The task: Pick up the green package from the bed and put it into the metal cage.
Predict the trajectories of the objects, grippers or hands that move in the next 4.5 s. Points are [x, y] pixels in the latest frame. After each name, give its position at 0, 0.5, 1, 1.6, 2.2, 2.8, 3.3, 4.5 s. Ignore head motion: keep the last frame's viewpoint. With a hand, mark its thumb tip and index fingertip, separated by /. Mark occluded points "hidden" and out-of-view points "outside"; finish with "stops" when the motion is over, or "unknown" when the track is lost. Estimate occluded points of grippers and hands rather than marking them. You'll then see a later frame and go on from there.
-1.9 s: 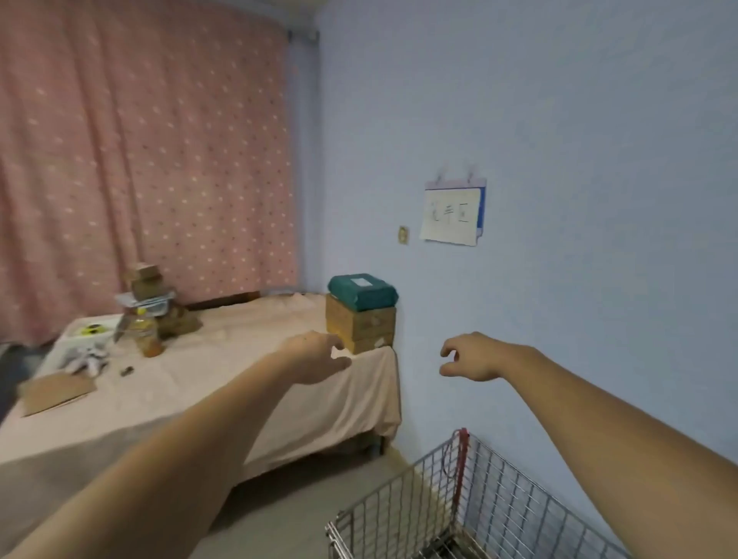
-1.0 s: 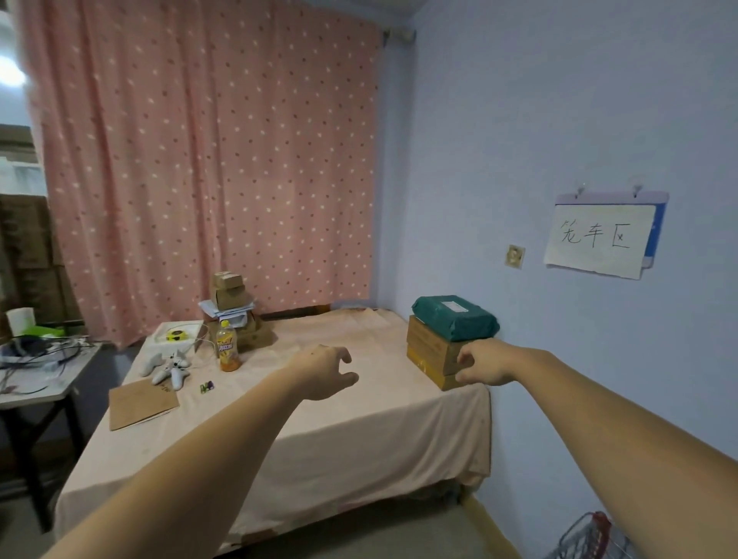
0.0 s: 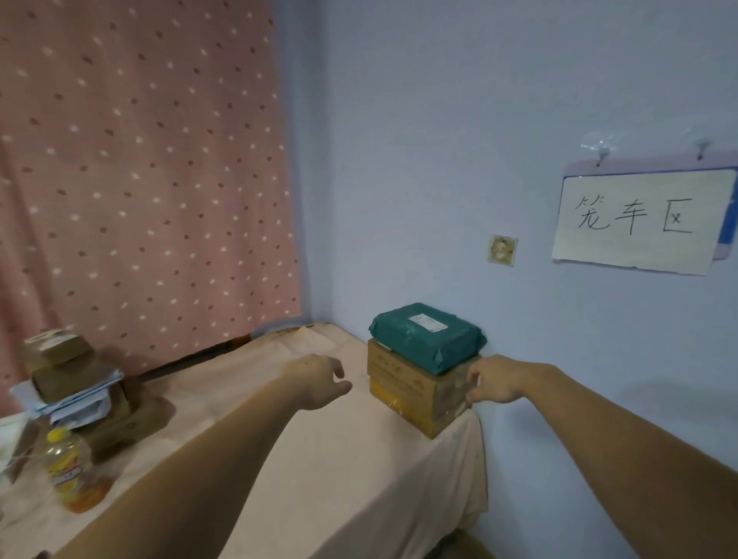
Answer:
green plastic package with white label: [427, 335] [427, 335] [427, 335] [423, 336] [419, 319] [443, 310] [518, 381] hidden
left hand: [350, 381]/[338, 374] [375, 332]/[365, 331] [390, 313]/[380, 319] [405, 309]/[391, 325] [397, 299]/[389, 315] [416, 285]/[422, 297] [491, 329]/[498, 343] unknown
right hand: [465, 397]/[471, 390] [454, 345]/[463, 344] [447, 330]/[460, 334] [451, 326]/[464, 353] [449, 313]/[453, 329] [481, 297]/[483, 316] [599, 386]/[592, 410] unknown

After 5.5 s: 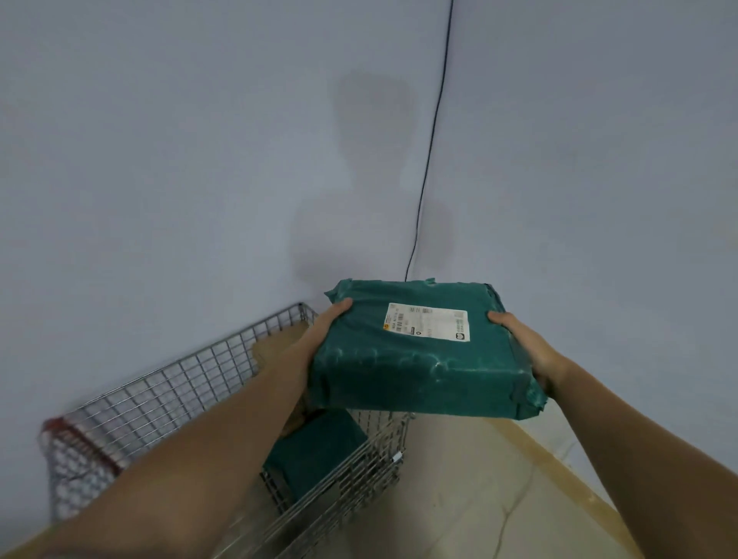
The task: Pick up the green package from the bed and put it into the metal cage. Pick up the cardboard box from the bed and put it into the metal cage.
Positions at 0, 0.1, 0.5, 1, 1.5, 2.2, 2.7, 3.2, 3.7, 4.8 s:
green plastic package with white label: [422, 348] [405, 336] [357, 319] [313, 377] [321, 462] [324, 457] [308, 444] stops
left hand: [356, 302]/[361, 320] [343, 290]/[347, 306] [302, 277]/[310, 287] [272, 342]/[268, 364] [276, 430]/[280, 446] [294, 439]/[284, 440] [200, 357]/[182, 370] outside unknown
right hand: [487, 315]/[472, 329] [462, 298]/[450, 313] [397, 270]/[393, 285] [341, 310]/[338, 321] [331, 399]/[334, 403] [335, 416]/[337, 400] [241, 323]/[248, 323] outside outside unknown

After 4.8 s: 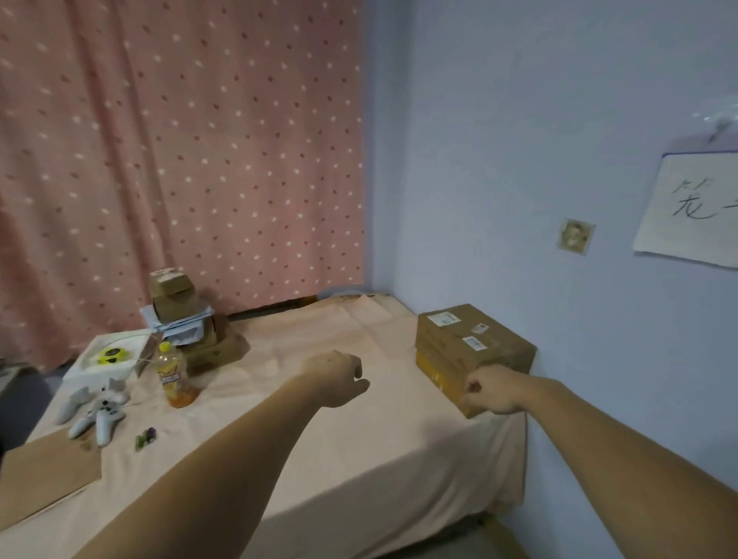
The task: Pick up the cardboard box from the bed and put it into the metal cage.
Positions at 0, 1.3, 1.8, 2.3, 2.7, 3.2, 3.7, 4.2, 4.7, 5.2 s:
cardboard box marked 2-4: [474, 345] [474, 345] [469, 341] [454, 318] [445, 289] [451, 296] [558, 399] hidden hidden hidden
left hand: [367, 379]/[355, 374] [433, 312]/[424, 310] [432, 319]/[418, 323] [423, 288]/[409, 296] [396, 257]/[405, 273] [404, 258]/[423, 280] [499, 309]/[521, 341] outside unknown
right hand: [458, 399]/[469, 402] [486, 331]/[501, 347] [501, 339]/[521, 362] [490, 313]/[497, 334] [489, 283]/[483, 296] [514, 280]/[495, 292] [695, 420]/[657, 426] unknown

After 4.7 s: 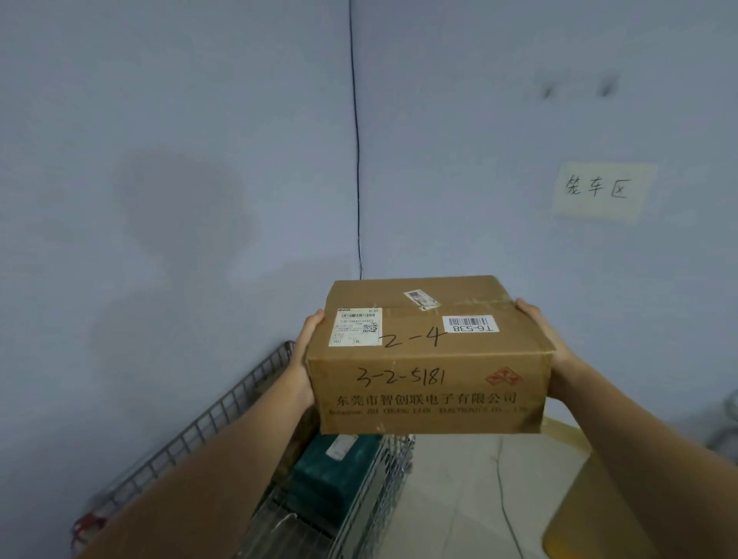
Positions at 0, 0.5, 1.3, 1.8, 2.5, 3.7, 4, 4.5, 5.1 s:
cardboard box marked 2-4: [428, 354] [445, 307] [362, 322] [336, 368] [334, 416] [341, 420] [341, 420] hidden hidden
left hand: [329, 313]/[352, 327] [363, 286]/[375, 295] [312, 329]/[317, 341] [312, 397]/[311, 406] [318, 451]/[316, 458] [290, 401]/[283, 417] [249, 363]/[233, 382] outside unknown
right hand: [513, 304]/[484, 324] [505, 263]/[486, 281] [387, 286]/[383, 300] [356, 346]/[352, 347] [349, 393]/[350, 387] [334, 359]/[328, 359] [288, 321]/[289, 323] [188, 433]/[156, 436] outside

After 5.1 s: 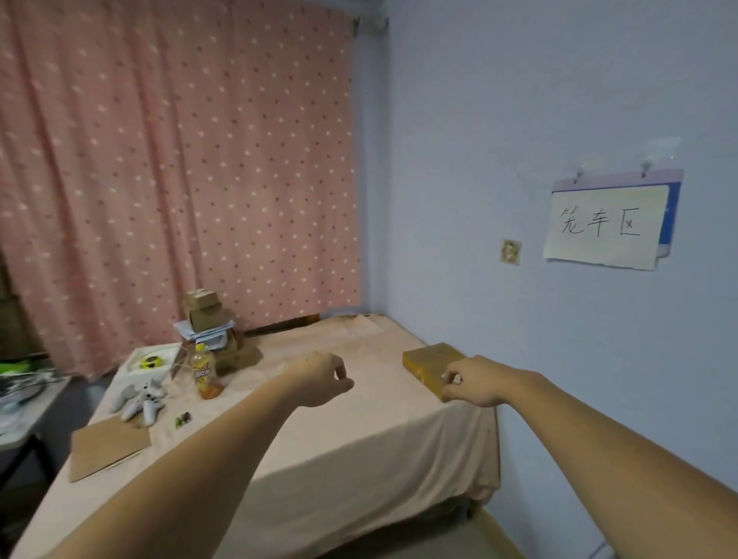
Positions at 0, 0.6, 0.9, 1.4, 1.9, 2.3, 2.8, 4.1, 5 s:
flat cardboard box with yellow tape: [434, 367] [434, 367] [434, 367] [434, 367] [434, 367] [445, 363] [445, 370] [467, 344] outside
left hand: [352, 379]/[340, 379] [359, 337]/[353, 339] [376, 329]/[369, 332] [394, 320]/[388, 324] [413, 328]/[409, 333] [421, 342]/[411, 343] [418, 351]/[407, 357] [447, 317]/[454, 329] outside
right hand: [443, 391]/[453, 389] [426, 349]/[436, 349] [444, 344]/[453, 344] [453, 335]/[460, 337] [458, 336]/[463, 339] [472, 361]/[476, 363] [459, 367]/[467, 378] [508, 345]/[503, 357] unknown

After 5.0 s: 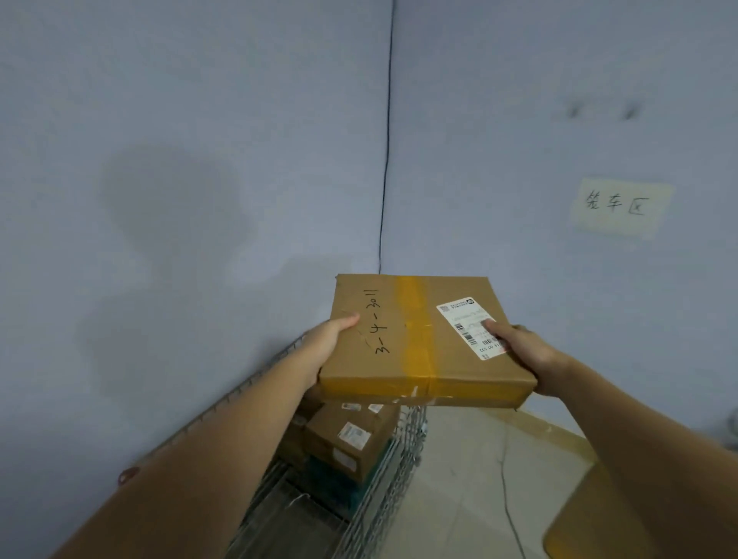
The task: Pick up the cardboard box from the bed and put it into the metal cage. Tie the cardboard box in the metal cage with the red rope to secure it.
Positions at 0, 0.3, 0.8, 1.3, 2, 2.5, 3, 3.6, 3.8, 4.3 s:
flat cardboard box with yellow tape: [422, 340] [469, 325] [475, 294] [423, 288] [355, 344] [350, 394] [355, 400] [347, 401] stops
left hand: [359, 316]/[358, 331] [400, 293]/[405, 312] [423, 269]/[416, 286] [382, 272]/[376, 288] [329, 347]/[324, 361] [325, 408]/[323, 421] [338, 421]/[333, 425] [319, 355]/[302, 360] [327, 328]/[306, 340] [330, 362]/[302, 384]
right hand: [482, 322]/[487, 335] [526, 312]/[529, 325] [524, 282]/[524, 289] [457, 269]/[458, 276] [377, 323]/[375, 325] [370, 375]/[361, 365] [379, 395]/[368, 390] [363, 323]/[355, 325] [353, 297]/[346, 300] [347, 312]/[335, 317]

